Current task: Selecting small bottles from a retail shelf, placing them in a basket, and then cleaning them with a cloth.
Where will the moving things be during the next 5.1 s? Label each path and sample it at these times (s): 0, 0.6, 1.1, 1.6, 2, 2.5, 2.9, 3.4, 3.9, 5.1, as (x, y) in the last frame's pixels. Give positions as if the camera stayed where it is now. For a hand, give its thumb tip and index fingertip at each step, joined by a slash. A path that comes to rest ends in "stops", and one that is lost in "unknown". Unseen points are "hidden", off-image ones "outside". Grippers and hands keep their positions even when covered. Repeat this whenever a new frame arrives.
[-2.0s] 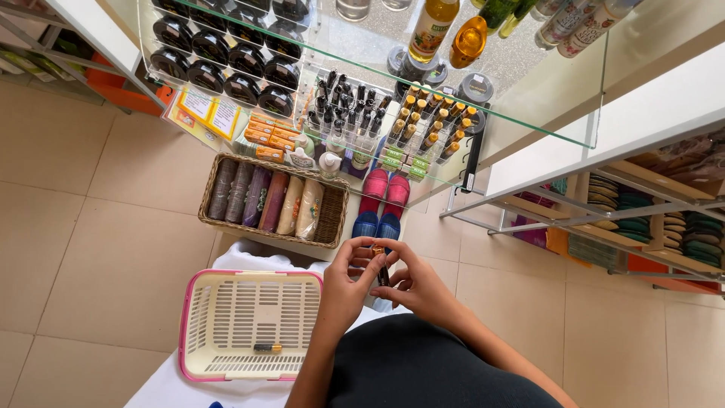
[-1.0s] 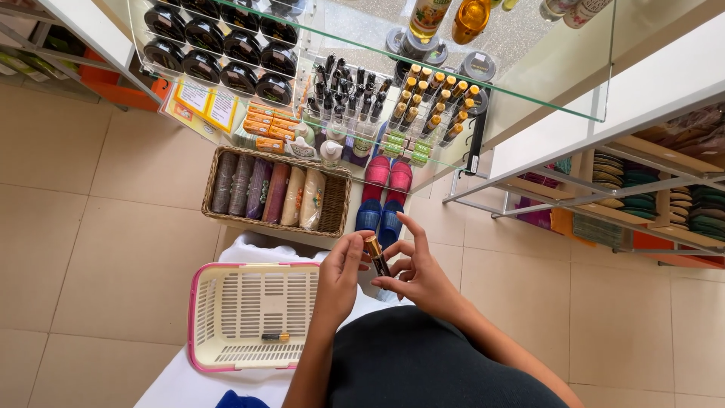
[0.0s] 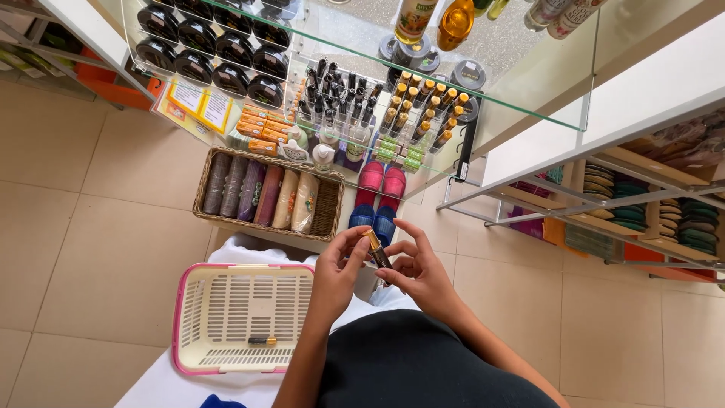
small dark roll-on bottle with gold cap: (379, 253) (378, 250) (350, 257) (334, 255) (336, 254) (329, 250) (340, 258) (328, 262) (335, 263) (307, 261)
small dark roll-on bottle with gold cap: hidden hidden hidden hidden hidden hidden hidden hidden (342, 263) (312, 261)
left hand: (364, 240)/(369, 229) (371, 245)/(367, 232) (334, 248)/(329, 232) (319, 245)/(314, 232) (321, 245)/(317, 232) (310, 241)/(310, 225) (325, 245)/(322, 233) (311, 246)/(316, 233) (321, 243)/(317, 236) (287, 244)/(293, 230)
right hand: (380, 274)/(392, 219) (387, 270)/(389, 232) (415, 125)/(425, 129) (421, 103)/(426, 108) (412, 93)/(421, 99) (437, 114)/(437, 123) (404, 179)/(405, 184) (409, 171)/(412, 177) (407, 182)/(411, 188) (387, 113)/(400, 108)

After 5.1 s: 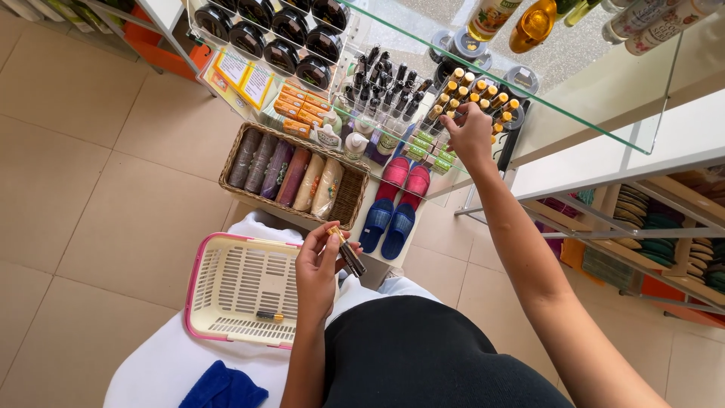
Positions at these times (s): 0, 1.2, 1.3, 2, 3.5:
small dark roll-on bottle with gold cap: (349, 255) (351, 255) (350, 257) (381, 262) (388, 265)
left hand: (332, 236)/(338, 223) (336, 239)/(340, 226) (335, 239)/(339, 226) (390, 246)/(363, 219) (386, 263)/(387, 249)
right hand: (440, 117)/(453, 114) (446, 107)/(454, 102) (445, 107)/(455, 102) (396, 238)/(387, 236) (485, 145)/(501, 146)

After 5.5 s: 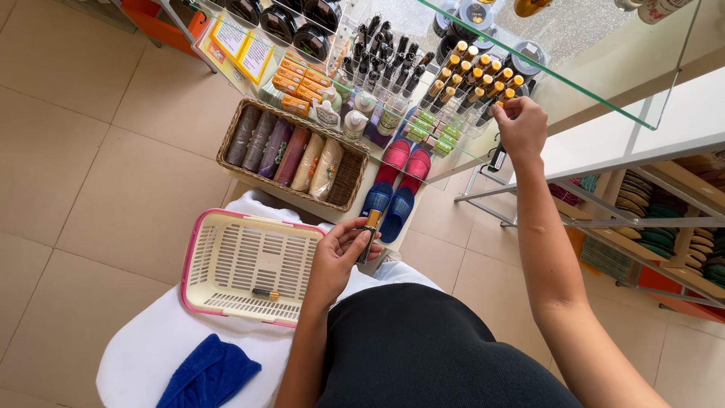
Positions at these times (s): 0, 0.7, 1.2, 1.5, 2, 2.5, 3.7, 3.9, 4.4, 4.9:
small dark roll-on bottle with gold cap: (368, 235) (355, 234) (363, 229) (364, 232) (388, 201) (395, 208) (510, 202) (507, 200) stops
small dark roll-on bottle with gold cap: (265, 294) (265, 294) (265, 294) (260, 287) (252, 275) (266, 240) (471, 92) (468, 85) hidden hidden
left hand: (366, 234)/(367, 220) (355, 236)/(344, 226) (275, 274)/(271, 266) (255, 273)/(254, 269) (247, 282)/(245, 279) (273, 244)/(272, 248) (488, 100)/(475, 91) (486, 87)/(474, 84) (472, 77)/(463, 73) (473, 87)/(464, 74)
right hand: (492, 105)/(504, 108) (369, 208)/(347, 213) (360, 210)/(353, 217) (366, 209)/(360, 216) (404, 182)/(390, 182) (406, 190)/(395, 186) (524, 192)/(517, 193) (520, 191)/(515, 193) (516, 191)/(509, 191) (523, 187)/(507, 182)

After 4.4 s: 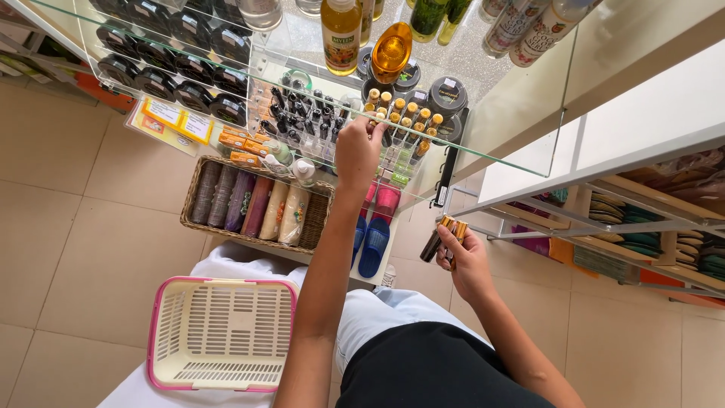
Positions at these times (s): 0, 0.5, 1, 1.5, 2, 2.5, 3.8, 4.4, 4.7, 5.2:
small dark roll-on bottle with gold cap: (435, 240) (433, 238) (447, 239) (432, 234) (426, 234) (423, 232) (409, 207) (377, 157) (375, 154) (367, 151)
small dark roll-on bottle with gold cap: (455, 241) (453, 237) (451, 238) (449, 239) (449, 239) (449, 236) (441, 217) (435, 201) (434, 192) (429, 184)
left hand: (384, 123)/(375, 120) (389, 131)/(378, 120) (413, 173)/(399, 170) (435, 244)/(428, 220) (432, 244)/(425, 217) (431, 240)/(426, 212) (416, 214)/(407, 186) (381, 160)/(374, 144) (379, 158)/(366, 146) (379, 160)/(359, 153)
right hand: (445, 229)/(440, 228) (451, 224)/(436, 220) (463, 222)/(442, 209) (451, 222)/(435, 213) (446, 224)/(439, 224) (447, 219)/(437, 220) (439, 198)/(426, 192) (452, 184)/(442, 174) (454, 179)/(443, 161) (449, 170)/(440, 154)

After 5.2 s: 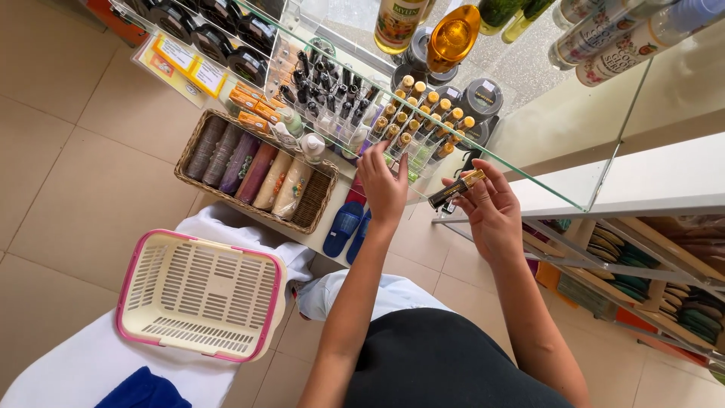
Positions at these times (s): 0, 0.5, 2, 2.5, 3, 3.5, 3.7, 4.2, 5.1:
small dark roll-on bottle with gold cap: (455, 189) (455, 190) (436, 136) (440, 137) (440, 152) (446, 149) (446, 148) (444, 153) (443, 154)
left hand: (406, 154)/(388, 143) (436, 209)/(436, 186) (395, 200)/(388, 191) (386, 198)/(380, 189) (387, 175)/(374, 155) (399, 175)/(395, 157) (392, 185)/(387, 171) (390, 191)/(387, 176) (391, 203)/(385, 189)
right hand: (481, 180)/(474, 161) (483, 187)/(480, 165) (431, 130)/(437, 118) (427, 131)/(432, 120) (459, 142)/(475, 132) (444, 158)/(455, 142) (446, 155)/(455, 146) (440, 167)/(468, 136) (438, 160)/(452, 148)

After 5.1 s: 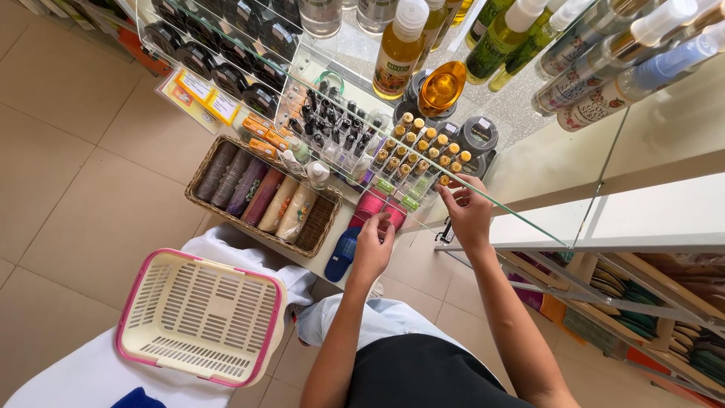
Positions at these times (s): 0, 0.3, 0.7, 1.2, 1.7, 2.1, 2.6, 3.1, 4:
right hand: (437, 188)/(450, 178) (441, 187)/(452, 178) (460, 180)/(466, 171) (459, 176)/(469, 179) (442, 178)/(456, 166) (443, 166)/(458, 163) (440, 185)/(453, 178) (441, 171)/(452, 165) (455, 170)/(471, 150)

